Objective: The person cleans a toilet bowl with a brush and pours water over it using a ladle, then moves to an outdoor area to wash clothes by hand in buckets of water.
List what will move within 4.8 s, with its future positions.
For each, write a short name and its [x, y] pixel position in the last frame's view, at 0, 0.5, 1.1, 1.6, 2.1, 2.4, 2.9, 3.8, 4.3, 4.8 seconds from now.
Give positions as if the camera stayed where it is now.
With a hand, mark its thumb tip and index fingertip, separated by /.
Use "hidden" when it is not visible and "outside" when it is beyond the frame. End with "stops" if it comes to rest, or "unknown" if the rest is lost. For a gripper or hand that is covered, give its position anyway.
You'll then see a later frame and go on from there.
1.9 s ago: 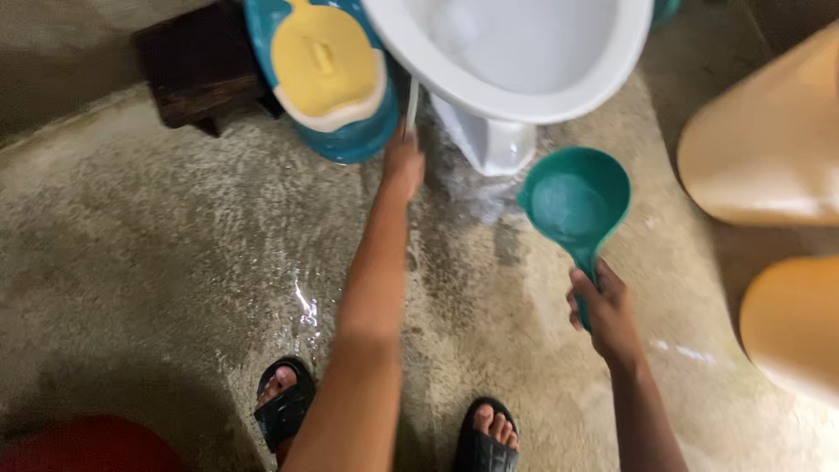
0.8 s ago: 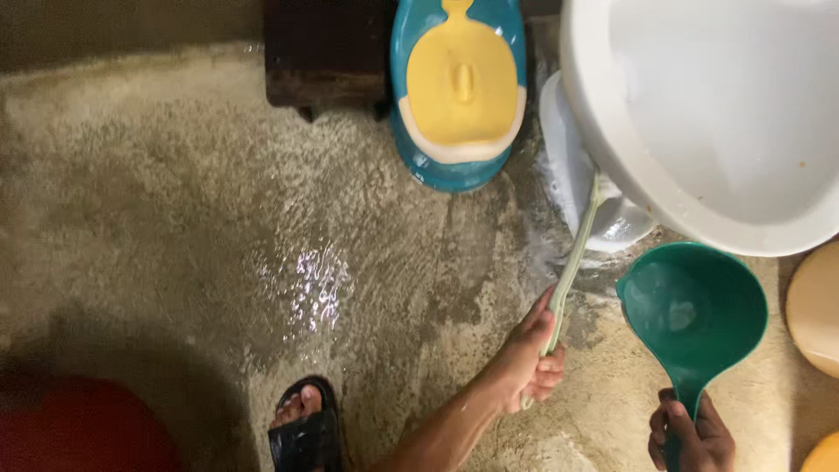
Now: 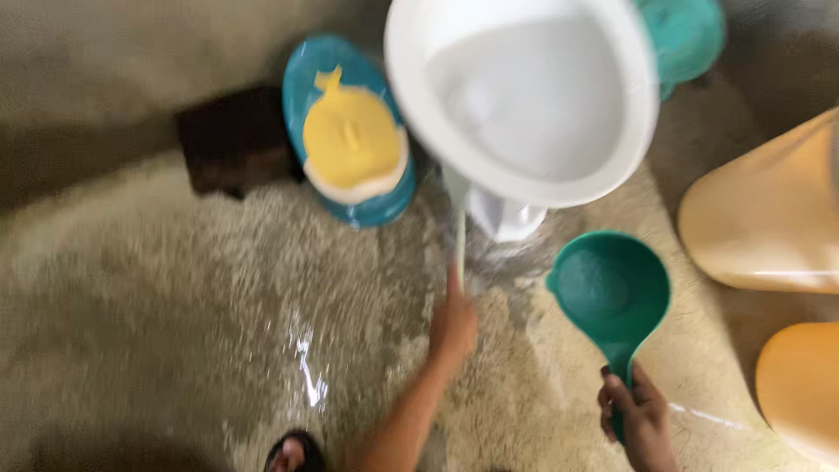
pale green toilet brush: [460, 243] [469, 277] [606, 260] [639, 279] [555, 165] [602, 227] [619, 273] [584, 222] [563, 193] [565, 209]
green plastic ladle: [611, 302] [666, 357] [638, 359] [584, 367] [584, 367] [584, 367] [584, 367] [569, 350] [485, 307] [468, 301]
left hand: [464, 298]/[447, 261] [468, 327]/[451, 290] [607, 315]/[599, 281] [661, 355]/[643, 331] [533, 349]/[527, 343] [491, 346]/[489, 345] [477, 384]/[474, 390] [605, 399]/[599, 394] [474, 363]/[468, 373] [460, 350]/[461, 352]
right hand: [612, 375]/[605, 370] [635, 425]/[625, 417] [608, 413]/[610, 401] [651, 330]/[644, 315] [573, 184]/[568, 174] [639, 259]/[622, 231] [650, 287]/[640, 265] [561, 206]/[557, 201] [577, 205]/[573, 191] [575, 238]/[562, 226]

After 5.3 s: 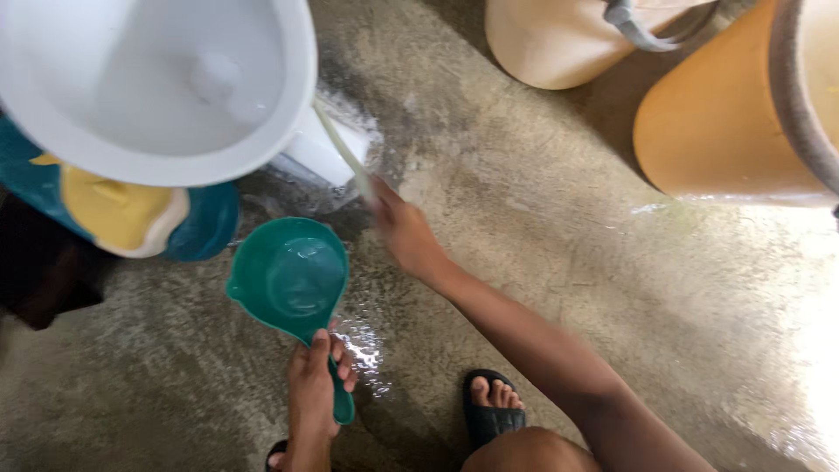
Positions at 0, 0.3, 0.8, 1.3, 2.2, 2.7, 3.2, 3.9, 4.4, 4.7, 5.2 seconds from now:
pale green toilet brush: [349, 157] [360, 166] [372, 169] [382, 225] [243, 295] [183, 280] [259, 246] [196, 274] [267, 222] [289, 212] [330, 123]
green plastic ladle: [294, 288] [294, 296] [306, 301] [303, 306] [361, 305] [374, 293] [387, 218] [355, 97] [500, 178] [509, 191] [556, 204]
left hand: [317, 332]/[329, 323] [320, 342]/[330, 327] [330, 345]/[341, 330] [335, 341]/[347, 341] [248, 349]/[226, 332] [172, 314]/[158, 283] [250, 269]/[238, 238] [187, 309]/[178, 273] [243, 266]/[232, 235] [286, 255]/[265, 223] [334, 181]/[308, 151]
right hand: [374, 204]/[369, 181] [382, 185]/[381, 173] [415, 204]/[391, 214] [432, 291]/[419, 267] [378, 345]/[387, 345] [392, 318]/[404, 333] [435, 296]/[449, 291] [416, 167]/[434, 180] [531, 244]/[502, 229] [538, 252]/[523, 261] [574, 269]/[576, 292]

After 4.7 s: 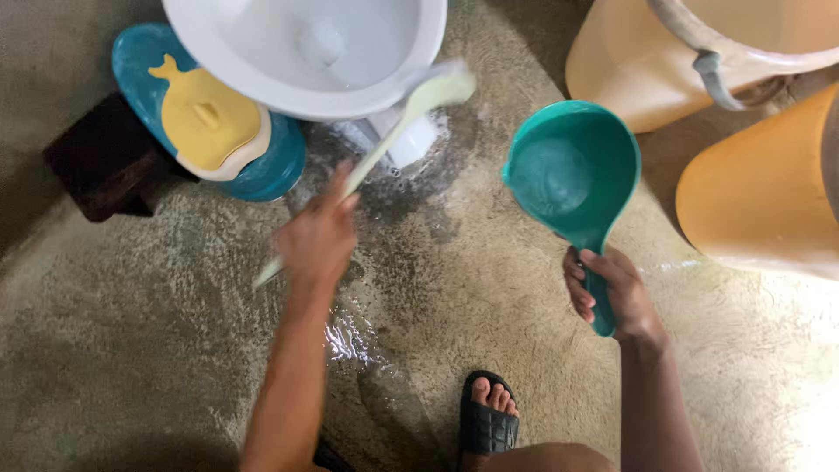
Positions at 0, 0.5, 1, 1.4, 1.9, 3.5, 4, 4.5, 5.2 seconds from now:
pale green toilet brush: [364, 167] [421, 99] [358, 172] [363, 195] [361, 173] [354, 178] [347, 179] [342, 165] [410, 231]
green plastic ladle: [574, 186] [611, 208] [557, 218] [522, 218] [491, 219] [468, 207] [488, 195] [495, 195] [516, 214]
left hand: [350, 203]/[341, 170] [409, 150]/[395, 118] [355, 201]/[341, 193] [357, 211]/[347, 228] [358, 184]/[344, 160] [355, 165]/[337, 147] [336, 148]/[325, 132] [353, 171]/[330, 147] [400, 259]/[392, 233]
right hand: [586, 248]/[567, 256] [612, 274]/[610, 296] [568, 278]/[568, 294] [536, 270]/[538, 285] [518, 270]/[521, 288] [497, 253]/[505, 275] [511, 246]/[516, 267] [512, 248]/[517, 268] [526, 268]/[527, 286]

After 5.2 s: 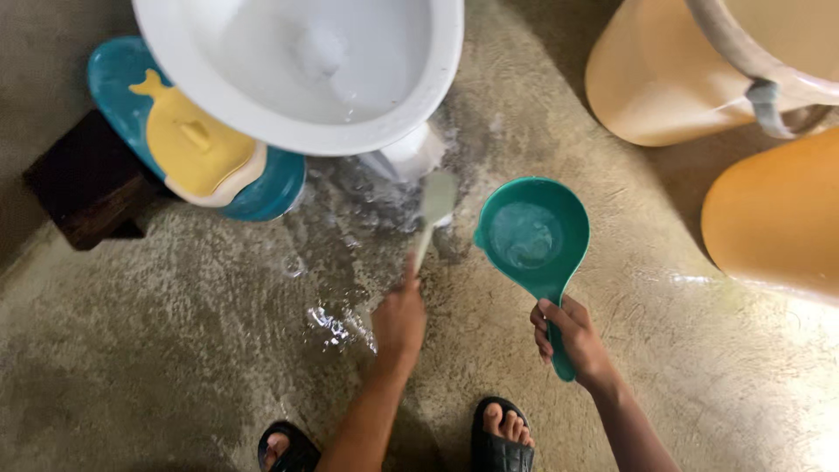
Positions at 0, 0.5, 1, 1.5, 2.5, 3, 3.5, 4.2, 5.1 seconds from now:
pale green toilet brush: [419, 256] [418, 238] [332, 174] [39, 193] [126, 45] [174, 98] outside outside outside
green plastic ladle: [535, 246] [553, 250] [513, 245] [546, 82] outside outside outside outside outside
left hand: [409, 285]/[400, 257] [405, 278]/[404, 236] [335, 195]/[324, 170] outside/[11, 216] [152, 30]/[156, 47] [179, 81]/[177, 93] outside outside outside
right hand: [545, 302]/[545, 320] [559, 305]/[557, 322] [529, 302]/[532, 322] [576, 204]/[579, 223] [438, 74]/[443, 111] [545, 109]/[529, 176] outside/[199, 54] outside/[243, 50] outside

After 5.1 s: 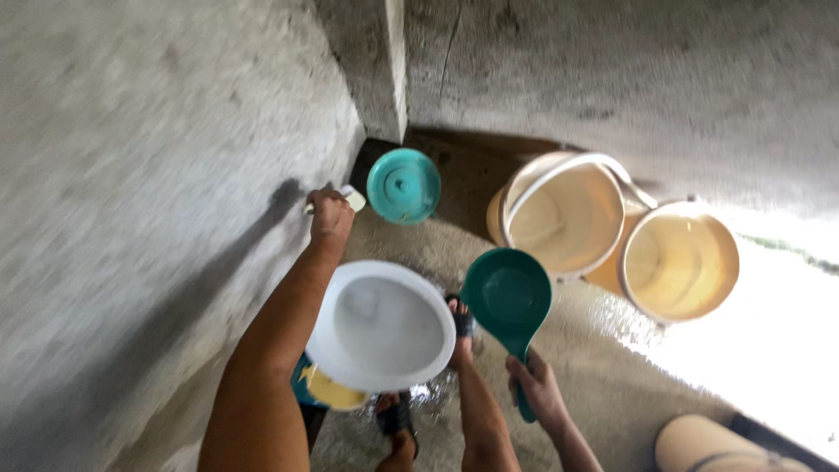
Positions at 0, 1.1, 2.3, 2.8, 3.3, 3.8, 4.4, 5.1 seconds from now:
pale green toilet brush: [338, 201] [364, 123] hidden hidden hidden hidden hidden hidden
green plastic ladle: [507, 308] [500, 273] outside outside outside outside outside outside
left hand: [337, 209]/[329, 203] [371, 160]/[370, 146] outside outside outside outside outside outside
right hand: [509, 355]/[509, 361] [512, 295]/[513, 306] outside outside outside outside outside outside

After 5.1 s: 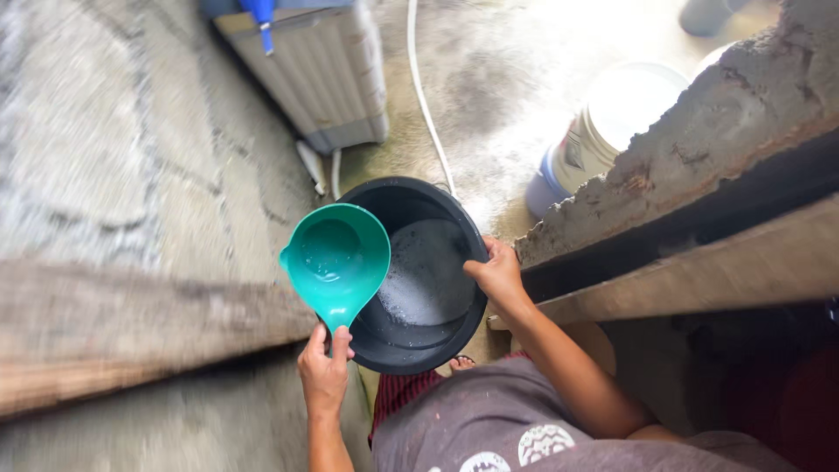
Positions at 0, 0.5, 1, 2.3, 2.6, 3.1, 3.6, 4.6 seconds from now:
green plastic ladle: [337, 267] [457, 129] outside outside outside [833, 63] [835, 74] [835, 74]
black plastic basin: [409, 275] [467, 113] [601, 4] outside outside stops
white bucket with clothes: hidden [733, 95] [733, 95] [733, 95] [733, 95] [733, 95] [723, 104] [715, 29]
left hand: [343, 327]/[342, 323] [411, 123]/[418, 110] outside outside outside outside [658, 155]/[679, 157] [650, 38]/[662, 21]
right hand: [466, 266]/[458, 241] [511, 160]/[521, 141] [594, 99]/[618, 88] outside [784, 90]/[786, 99] [716, 154]/[726, 170] [703, 161]/[701, 173] outside/[720, 12]

